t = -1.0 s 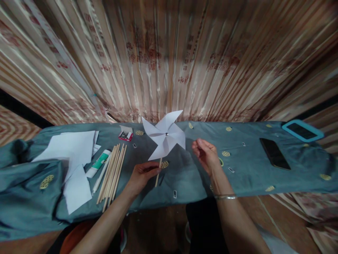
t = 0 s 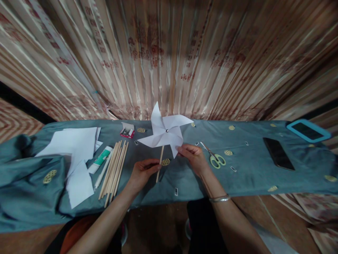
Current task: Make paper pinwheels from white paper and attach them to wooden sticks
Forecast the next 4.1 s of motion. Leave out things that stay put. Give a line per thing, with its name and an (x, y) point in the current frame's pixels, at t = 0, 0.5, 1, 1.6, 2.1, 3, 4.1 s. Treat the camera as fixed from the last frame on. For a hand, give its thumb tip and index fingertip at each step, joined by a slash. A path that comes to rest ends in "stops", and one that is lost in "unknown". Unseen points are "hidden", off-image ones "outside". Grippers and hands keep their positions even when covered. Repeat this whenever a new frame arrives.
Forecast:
left hand: (163, 166)/(161, 162) (164, 166)/(162, 161) (163, 166)/(160, 162) (165, 169)/(163, 165) (164, 166)/(161, 162) (165, 167)/(163, 163) (170, 168)/(168, 163)
right hand: (177, 149)/(178, 153) (167, 153)/(166, 157) (192, 142)/(190, 148) (189, 142)/(190, 143) (180, 149)/(181, 151) (166, 159)/(169, 158) (166, 162)/(167, 162)

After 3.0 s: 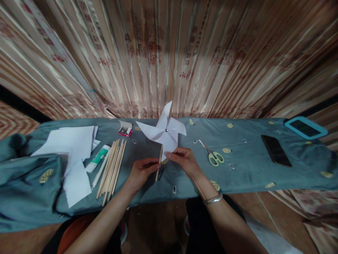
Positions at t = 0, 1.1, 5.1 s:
white paper pinwheel on a wooden stick: (166, 132) (169, 131) (228, 127)
left hand: (163, 165)/(161, 161) (168, 166)/(166, 161) (181, 236)/(186, 221)
right hand: (164, 157)/(167, 156) (164, 160)/(165, 160) (76, 156)/(84, 158)

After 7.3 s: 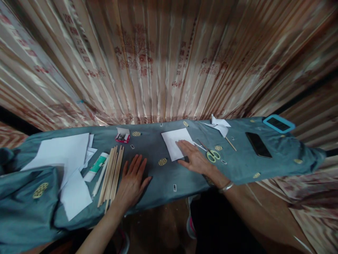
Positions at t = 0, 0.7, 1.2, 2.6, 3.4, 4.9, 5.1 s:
square sheet of white paper: (177, 143) (177, 143) (167, 174) (162, 169) stops
left hand: (149, 175)/(146, 160) (159, 169)/(158, 151) (155, 183)/(164, 177) (167, 199)/(170, 180) stops
right hand: (180, 158)/(179, 141) (177, 156)/(175, 149) (179, 189)/(175, 184) (173, 164)/(173, 167) (173, 163)/(174, 164) (175, 177)/(178, 159) (184, 177)/(186, 161)

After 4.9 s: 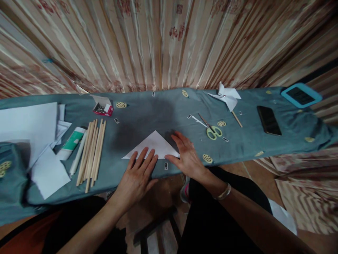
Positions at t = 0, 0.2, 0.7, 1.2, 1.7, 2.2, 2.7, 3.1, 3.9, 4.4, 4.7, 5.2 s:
square sheet of white paper: (154, 147) (154, 147) (155, 148) (152, 150) (154, 153) (158, 149) (161, 136) (159, 137) (165, 140) stops
left hand: (156, 176)/(158, 157) (156, 175)/(158, 157) (141, 184)/(140, 161) (148, 172)/(152, 158) (149, 165)/(151, 160) (150, 160)/(136, 132) (146, 154)/(144, 137) (159, 161)/(160, 148) (137, 152)/(136, 142) (154, 162)/(153, 147) (153, 162)/(152, 147) (141, 161)/(138, 146)
right hand: (165, 155)/(170, 136) (177, 155)/(180, 138) (181, 156)/(181, 141) (171, 150)/(168, 138) (178, 155)/(170, 145) (179, 160)/(166, 153) (181, 152)/(171, 143) (165, 159)/(156, 152) (182, 163)/(172, 155) (181, 162)/(170, 155) (186, 163)/(178, 156) (193, 163)/(184, 162)

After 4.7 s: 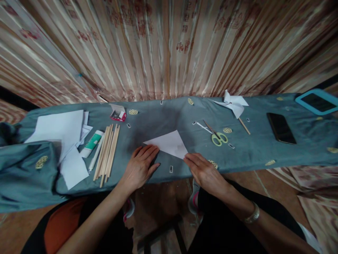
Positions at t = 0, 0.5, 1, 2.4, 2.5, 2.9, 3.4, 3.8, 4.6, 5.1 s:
square sheet of white paper: (170, 144) (171, 145) (166, 144) (157, 153) (156, 157) (152, 158) (152, 157) stops
left hand: (159, 164)/(159, 150) (148, 162)/(146, 148) (144, 173)/(139, 154) (146, 143)/(153, 140) (145, 142)/(151, 139) (141, 140)/(150, 138) (142, 139)/(152, 138) stops
right hand: (191, 167)/(183, 160) (198, 167)/(189, 165) (170, 149)/(174, 132) (161, 167)/(158, 151) (162, 169)/(160, 150) (155, 180)/(151, 151) (155, 177)/(152, 155) (155, 175)/(152, 156) (156, 174)/(152, 156) (159, 160)/(154, 157)

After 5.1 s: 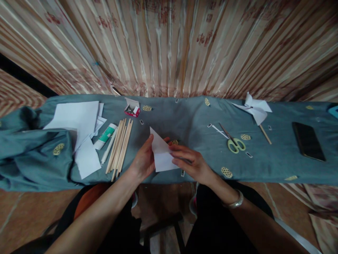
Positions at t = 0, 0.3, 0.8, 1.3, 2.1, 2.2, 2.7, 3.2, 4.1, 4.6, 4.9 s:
square sheet of white paper: (163, 155) (173, 150) (173, 160) (174, 159) (166, 155) (166, 155) (163, 153) (162, 153) (162, 152) (165, 153) (166, 153)
left hand: (154, 135)/(167, 138) (171, 149)/(166, 138) (170, 160)/(169, 142) (169, 185)/(181, 173) (159, 164)/(160, 159) (157, 163)/(156, 146) (167, 183)/(171, 164) (165, 181)/(169, 162) (164, 180)/(168, 163) stops
right hand: (173, 161)/(168, 157) (188, 142)/(186, 149) (193, 162)/(179, 152) (191, 174)/(178, 165) (175, 154)/(175, 156) (174, 152)/(174, 153) (170, 148)/(171, 150) (170, 146)/(172, 149) (169, 149)/(170, 140) (178, 155)/(182, 137) (193, 150)/(196, 135)

